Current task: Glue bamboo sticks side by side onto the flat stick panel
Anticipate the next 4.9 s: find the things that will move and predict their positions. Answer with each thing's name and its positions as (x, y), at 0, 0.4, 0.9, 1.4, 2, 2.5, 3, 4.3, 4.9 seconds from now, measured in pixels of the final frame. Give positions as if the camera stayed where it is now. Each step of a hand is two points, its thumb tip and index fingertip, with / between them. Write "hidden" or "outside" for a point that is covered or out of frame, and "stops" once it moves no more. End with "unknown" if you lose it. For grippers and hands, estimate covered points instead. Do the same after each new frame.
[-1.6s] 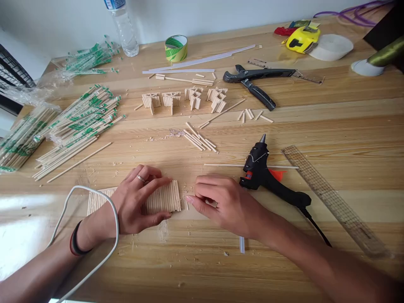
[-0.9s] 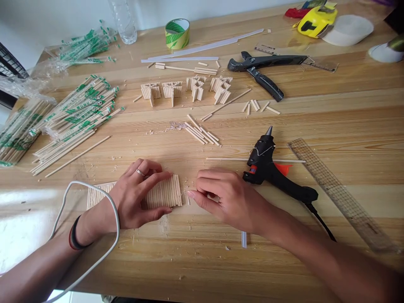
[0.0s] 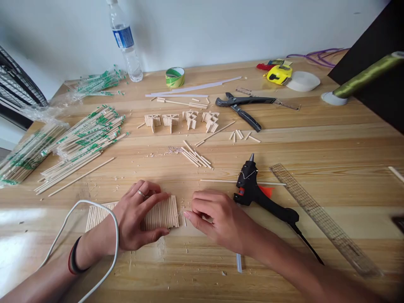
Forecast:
left hand: (167, 227)/(171, 197) (166, 226)/(169, 194) (157, 211)/(150, 217) (153, 208)/(154, 219) (150, 209)/(159, 213) (146, 208)/(156, 212) unknown

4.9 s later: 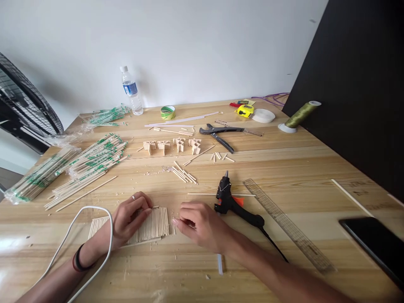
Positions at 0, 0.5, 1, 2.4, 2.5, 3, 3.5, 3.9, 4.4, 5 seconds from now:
black hot glue gun: (231, 202) (231, 202) (231, 202) (228, 198) (235, 199) (274, 210) (241, 175) (240, 184) (232, 189) (221, 198)
short bamboo stick: hidden hidden hidden hidden hidden hidden hidden hidden (180, 186) (184, 202)
left hand: (148, 207)/(146, 217) (146, 204)/(142, 214) (133, 205)/(128, 215) (153, 185)/(150, 174) (170, 184)/(162, 167) (182, 179)/(174, 166) (183, 176)/(177, 166) (181, 174)/(180, 174) (185, 189)/(188, 191) (152, 233)/(157, 200)
right hand: (177, 218)/(192, 230) (177, 219)/(184, 231) (177, 232)/(185, 239) (239, 209)/(231, 198) (245, 210)/(238, 199) (268, 217)/(271, 219) (224, 176)/(220, 185) (222, 186)/(218, 194) (217, 191)/(213, 199) (209, 201)/(218, 210)

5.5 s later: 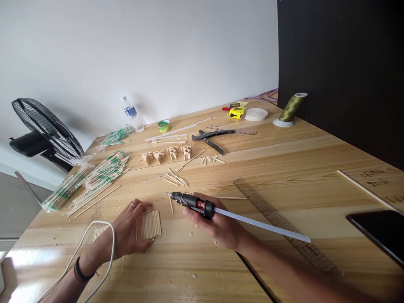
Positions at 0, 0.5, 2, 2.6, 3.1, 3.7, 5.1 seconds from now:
flat bamboo stick panel: (128, 230) (126, 231) (125, 241) (125, 249) (124, 245) (121, 240) (134, 229)
black hot glue gun: (195, 205) (195, 205) (195, 201) (194, 204) (194, 205) (194, 206) (199, 226)
left hand: (144, 237)/(152, 208) (146, 240)/(157, 213) (153, 232)/(157, 227) (147, 252)/(161, 255) (161, 241)/(166, 243) (151, 221)/(146, 229) (153, 234)/(157, 207)
right hand: (184, 210)/(196, 218) (184, 210)/(194, 219) (183, 208)/(193, 215) (182, 210)/(189, 216) (184, 210)/(191, 218) (182, 211)/(193, 219) (191, 231)/(199, 251)

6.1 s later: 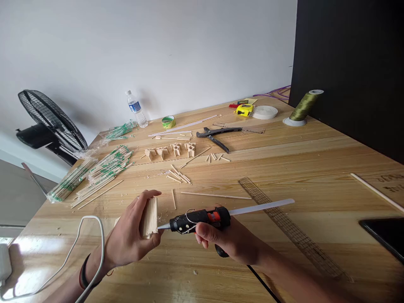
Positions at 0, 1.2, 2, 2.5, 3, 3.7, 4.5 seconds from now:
flat bamboo stick panel: (138, 220) (143, 228) (114, 247) (111, 257) (103, 258) (97, 253) (78, 285)
black hot glue gun: (202, 221) (205, 211) (199, 203) (194, 208) stops
short bamboo stick: (174, 199) (174, 199) (174, 199) (174, 199) (172, 201) (124, 253) (96, 295)
left hand: (155, 228)/(159, 196) (159, 238)/(161, 197) (144, 253)/(143, 224) (147, 266)/(143, 235) (137, 268)/(133, 236) (127, 264)/(122, 233) (120, 289)/(115, 258)
right hand: (193, 225)/(203, 245) (194, 210)/(204, 229) (207, 213)/(205, 203) (181, 212)/(168, 195) (175, 210)/(163, 194) (136, 268)/(116, 218) outside/(81, 256)

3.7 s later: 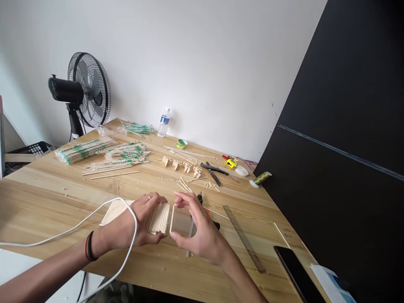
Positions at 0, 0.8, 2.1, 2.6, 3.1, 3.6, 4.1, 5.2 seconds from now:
flat bamboo stick panel: (137, 216) (140, 230) (124, 204) (124, 205) (124, 207) (123, 209) (124, 210) (125, 205)
short bamboo stick: (172, 220) (171, 234) (156, 209) stops
left hand: (161, 231)/(166, 207) (161, 244)/(169, 220) (151, 219)/(159, 196) (147, 214)/(157, 201) (146, 216)/(156, 204) (146, 218)/(156, 207) (145, 219)/(156, 207) (149, 214)/(156, 202)
right hand: (174, 233)/(174, 194) (173, 252)/(175, 206) (157, 221)/(156, 192) (160, 220)/(158, 192) (163, 221)/(158, 194) (164, 216)/(157, 198) (164, 213)/(158, 200) (173, 201)/(167, 200)

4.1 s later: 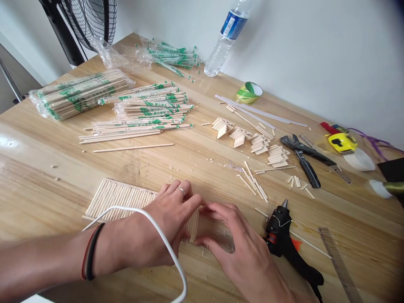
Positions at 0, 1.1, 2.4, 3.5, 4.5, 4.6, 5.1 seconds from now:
flat bamboo stick panel: (142, 210) (144, 210) (145, 209) (146, 209) (141, 210) (144, 210) (149, 218)
short bamboo stick: (196, 226) (198, 224) (200, 223) (200, 223) (198, 224) (200, 223) (207, 236)
left hand: (177, 233)/(198, 218) (184, 229)/(199, 210) (186, 228)/(202, 207) (186, 227)/(202, 207) (175, 233)/(199, 207) (177, 234)/(201, 206) (185, 253)/(215, 211)
right hand: (209, 227)/(203, 207) (241, 227)/(230, 227) (267, 211)/(257, 237) (248, 224)/(248, 230) (248, 220)/(236, 217) (221, 234)/(223, 202) (190, 266)/(203, 212)

